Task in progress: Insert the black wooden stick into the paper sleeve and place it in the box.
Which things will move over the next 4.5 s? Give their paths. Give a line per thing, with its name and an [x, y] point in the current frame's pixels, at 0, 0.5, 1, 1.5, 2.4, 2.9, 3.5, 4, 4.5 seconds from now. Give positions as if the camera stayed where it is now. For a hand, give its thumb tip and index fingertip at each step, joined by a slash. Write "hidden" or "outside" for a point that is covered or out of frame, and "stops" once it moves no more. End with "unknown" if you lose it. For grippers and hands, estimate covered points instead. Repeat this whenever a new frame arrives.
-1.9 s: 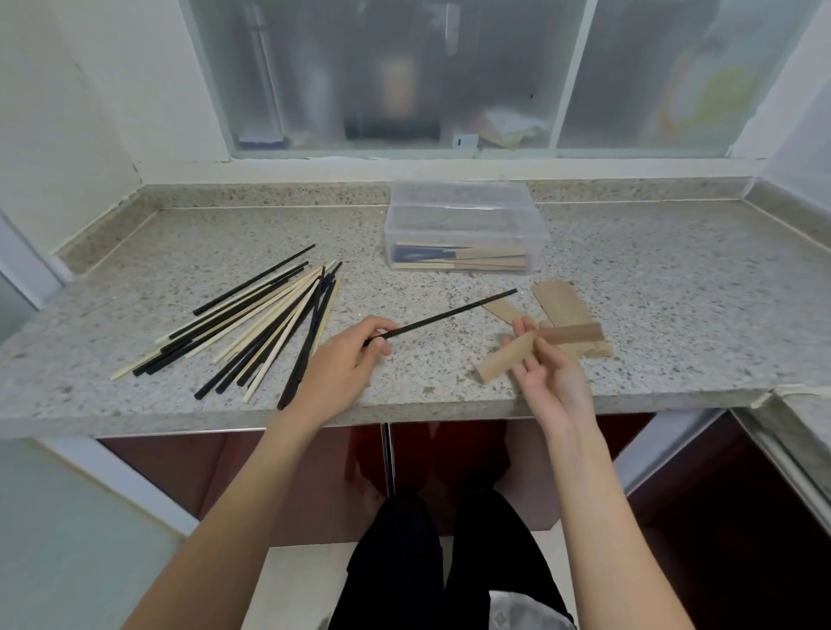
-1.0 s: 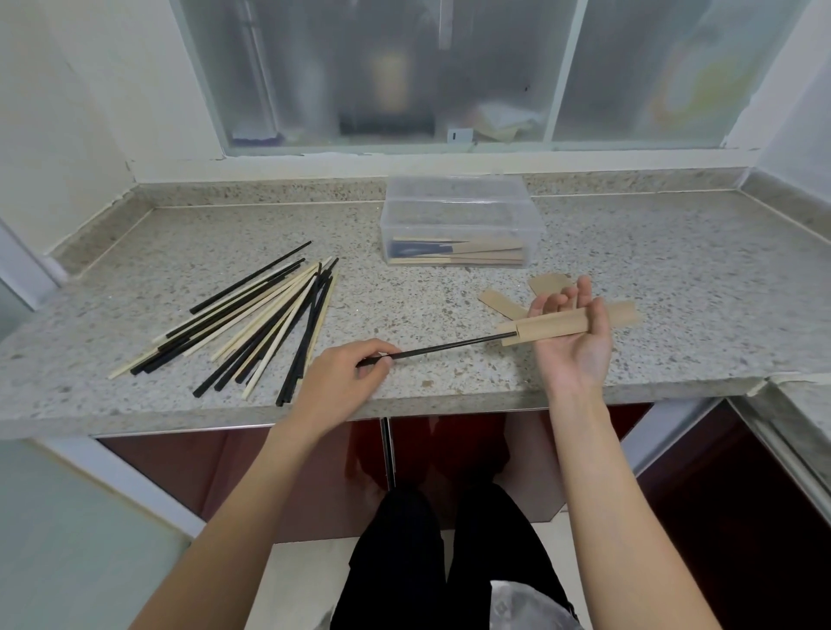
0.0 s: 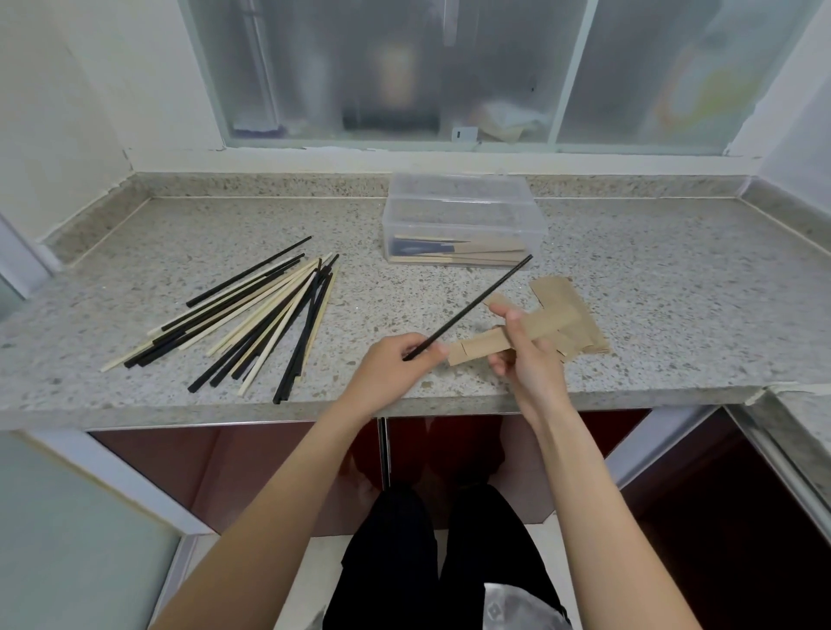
black wooden stick: [467, 308] [451, 314] [456, 332] [451, 332] [454, 337] [451, 341] [457, 343] [501, 353] [523, 312]
brown paper sleeve: [514, 335] [572, 314] [582, 303] [581, 296] [588, 310] [586, 309] [594, 314] [475, 205] [410, 220]
left hand: [447, 345]/[444, 358] [407, 334]/[418, 340] [410, 344]/[418, 342] [405, 346]/[412, 342] [406, 351]/[413, 347] [406, 353]/[414, 348] [416, 361]/[422, 356] [443, 257]/[451, 251] [420, 270]/[422, 261]
right hand: [507, 312]/[487, 306] [551, 315]/[534, 313] [559, 307]/[549, 301] [547, 309]/[533, 305] [544, 310]/[533, 320] [525, 321]/[522, 319] [526, 313]/[524, 310] [456, 270]/[445, 264] [433, 278]/[434, 287]

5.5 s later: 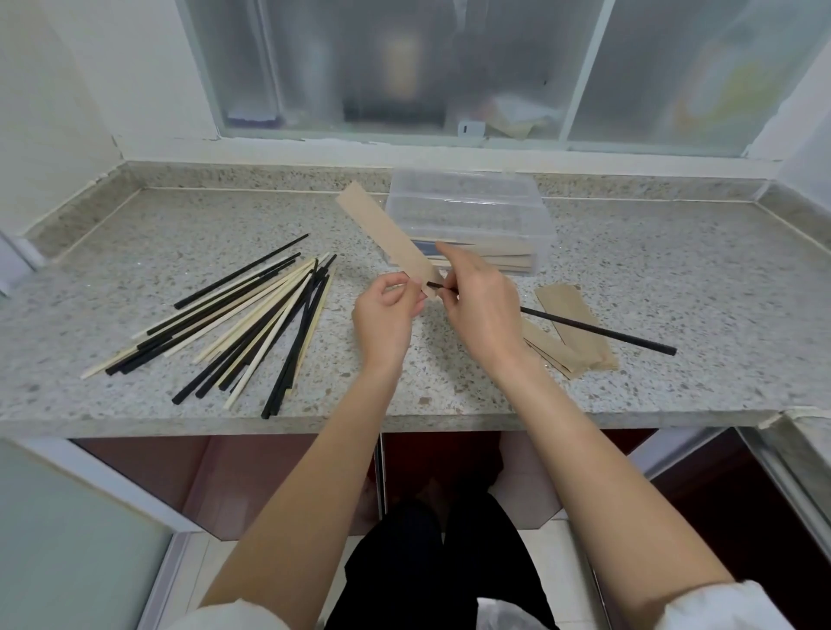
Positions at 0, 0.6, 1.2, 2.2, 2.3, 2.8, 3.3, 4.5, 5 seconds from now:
black wooden stick: [551, 317] [509, 331] [472, 303] [417, 316] [400, 319] [248, 337] [271, 349] [338, 303] [389, 280]
brown paper sleeve: [388, 238] [365, 258] [330, 265] [317, 277] [306, 279] [208, 286] [237, 295] [283, 263] [382, 211]
black wooden stick: hidden hidden hidden hidden hidden hidden [338, 317] [346, 298] [394, 280]
left hand: [417, 280]/[413, 279] [414, 275]/[410, 275] [376, 279]/[374, 279] [359, 293]/[361, 287] [348, 296]/[348, 291] [225, 315]/[236, 322] [252, 330]/[260, 331] [325, 291]/[330, 302] [390, 268]/[392, 254]
right hand: [451, 284]/[438, 239] [420, 293]/[423, 252] [479, 308]/[476, 303] [471, 347]/[461, 341] [460, 348]/[448, 352] [313, 351]/[311, 334] [330, 341]/[336, 315] [399, 342]/[393, 335] [429, 308]/[432, 298]

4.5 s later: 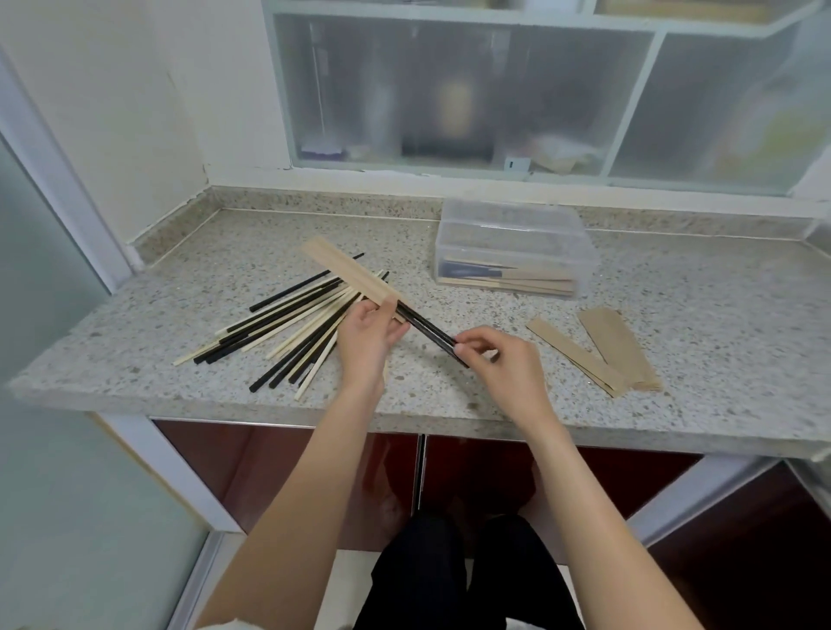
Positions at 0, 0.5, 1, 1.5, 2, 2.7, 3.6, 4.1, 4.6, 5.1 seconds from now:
black wooden stick: [399, 310] [445, 293] [491, 239] [490, 265] stops
brown paper sleeve: [352, 273] [442, 231] [532, 241] [531, 273] stops
black wooden stick: [405, 307] [448, 293] [489, 239] [490, 270] stops
brown paper sleeve: [576, 355] [576, 355] [576, 355] [576, 355] [570, 349] [533, 339] [505, 349] [486, 344] [560, 329] [641, 336]
black wooden stick: [369, 341] [369, 341] [369, 341] [369, 341] [369, 341] [383, 350] [377, 347] [367, 344] [459, 322] [490, 352]
left hand: [391, 297]/[394, 308] [449, 281]/[451, 269] [506, 230]/[519, 234] [513, 232]/[517, 231] [398, 343]/[381, 321] [399, 353]/[379, 345] [378, 368]/[360, 355] [358, 377]/[357, 356] [398, 357]/[408, 345] [423, 358]/[434, 348]
right hand: [455, 347]/[450, 340] [482, 318]/[485, 310] [570, 237]/[566, 228] [572, 253]/[563, 250] [565, 341]/[564, 334] [531, 331]/[528, 339] [501, 340]/[485, 338] [479, 330]/[490, 315] [557, 324]/[546, 314] [632, 332]/[633, 312]

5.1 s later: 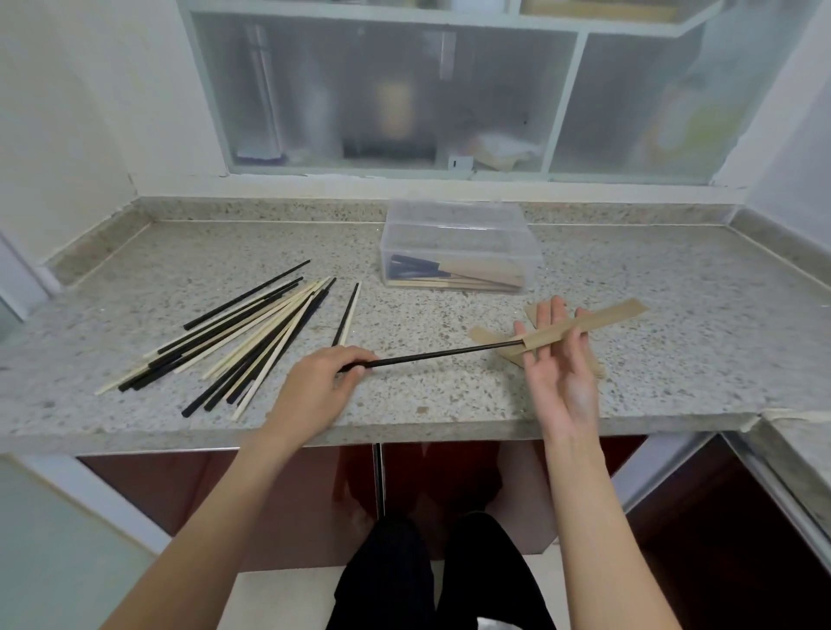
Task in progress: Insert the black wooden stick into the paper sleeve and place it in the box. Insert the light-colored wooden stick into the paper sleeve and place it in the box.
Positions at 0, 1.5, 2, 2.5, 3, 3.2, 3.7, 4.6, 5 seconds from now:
brown paper sleeve: [575, 327] [508, 359] [527, 349] [554, 346] [506, 352] [500, 352] [488, 229] [481, 264] [481, 264]
black wooden stick: [435, 353] [451, 346] [470, 341] [494, 345] [450, 355] [446, 343] [441, 227] [441, 266] [441, 266]
black wooden stick: [341, 327] [328, 328] [410, 334] [432, 358] [447, 361] [446, 347] [441, 230] [441, 269] [441, 269]
light-colored wooden stick: [347, 329] [347, 329] [347, 329] [347, 329] [347, 329] [347, 329] [347, 329] [352, 320] [390, 342]
left hand: [366, 366]/[378, 355] [312, 359]/[309, 347] [338, 352]/[354, 339] [353, 365]/[370, 356] [402, 366]/[405, 350] [410, 340]/[407, 309] [409, 218]/[406, 219] [356, 343]/[340, 335] [351, 357]/[354, 353]
right hand: [566, 324]/[569, 304] [481, 353]/[480, 340] [514, 346]/[507, 340] [538, 343]/[531, 334] [492, 350]/[478, 343] [487, 348]/[476, 342] [496, 226]/[492, 229] [478, 313]/[469, 296] [510, 358]/[513, 347]

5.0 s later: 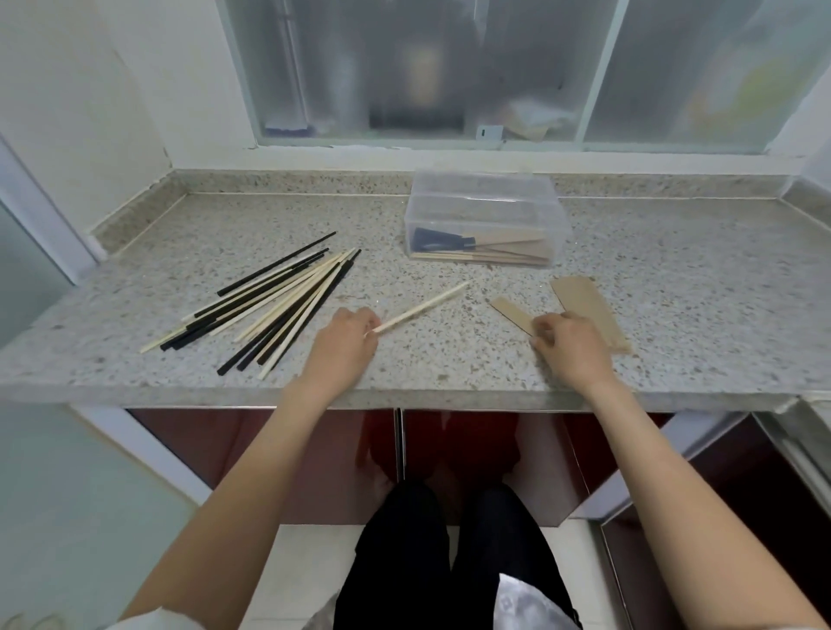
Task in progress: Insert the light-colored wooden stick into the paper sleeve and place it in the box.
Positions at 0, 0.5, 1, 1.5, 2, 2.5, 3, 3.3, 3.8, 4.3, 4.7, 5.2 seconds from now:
light-colored wooden stick: [413, 312] [461, 316] [475, 347] [481, 357] [471, 351] [464, 350] [462, 350] [467, 353] stops
brown paper sleeve: [536, 327] [563, 293] [632, 338] [612, 311] [617, 318] [603, 333] [590, 329] [598, 323] [608, 327] [609, 332] [608, 331] [614, 315]
left hand: [374, 326]/[378, 323] [412, 336]/[416, 325] [427, 359]/[434, 351] [433, 366]/[440, 359] [425, 363]/[434, 356] [420, 363]/[427, 356] [418, 363]/[426, 354] [422, 364]/[428, 356] [418, 364]/[426, 357] [421, 365]/[428, 356] [419, 363]/[426, 354] [428, 366]/[434, 358]
right hand: [533, 332]/[536, 322] [566, 310]/[561, 292] [600, 331]/[612, 325] [608, 301]/[572, 285] [598, 314]/[575, 300] [577, 336]/[570, 329] [569, 335]/[557, 326] [558, 335]/[555, 330] [564, 334]/[555, 331] [554, 339]/[547, 337] [552, 340]/[545, 338] [549, 332]/[547, 327]

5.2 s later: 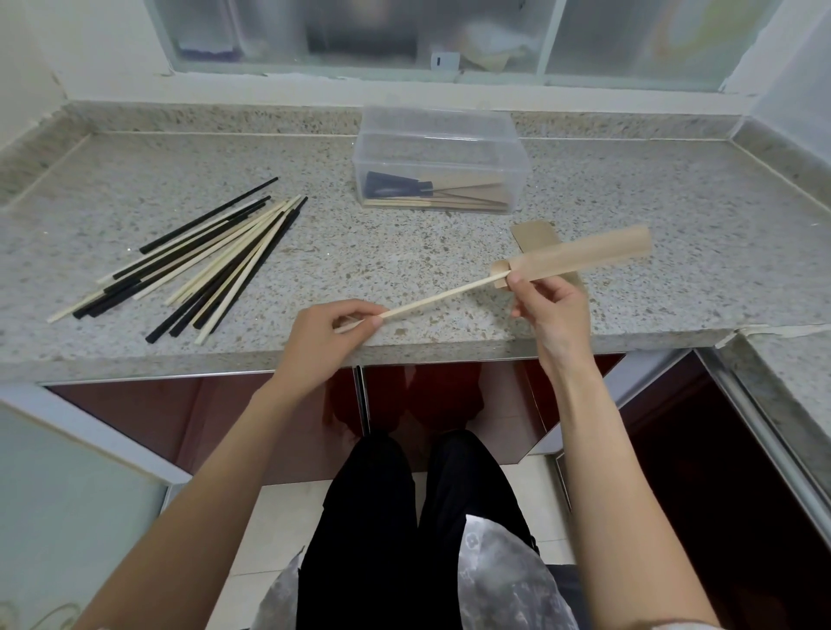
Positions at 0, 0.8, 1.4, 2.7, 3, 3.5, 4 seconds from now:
light-colored wooden stick: [426, 300] [446, 273] [419, 275] [460, 273] [484, 275] [488, 273] [468, 278]
brown paper sleeve: [574, 256] [505, 257] [490, 269] [525, 277] [545, 279] [556, 274] [535, 278]
light-colored wooden stick: hidden hidden hidden [395, 287] [402, 294] [408, 285] [447, 284]
left hand: [384, 318]/[390, 310] [421, 281]/[426, 281] [365, 283]/[367, 275] [330, 302]/[335, 290] [328, 308]/[334, 293] [340, 298]/[343, 283] [381, 291]/[375, 260]
right hand: [508, 277]/[507, 272] [478, 265]/[463, 274] [466, 268]/[455, 288] [500, 271]/[483, 274] [523, 275]/[505, 276] [523, 272]/[507, 273] [504, 276]/[493, 278]

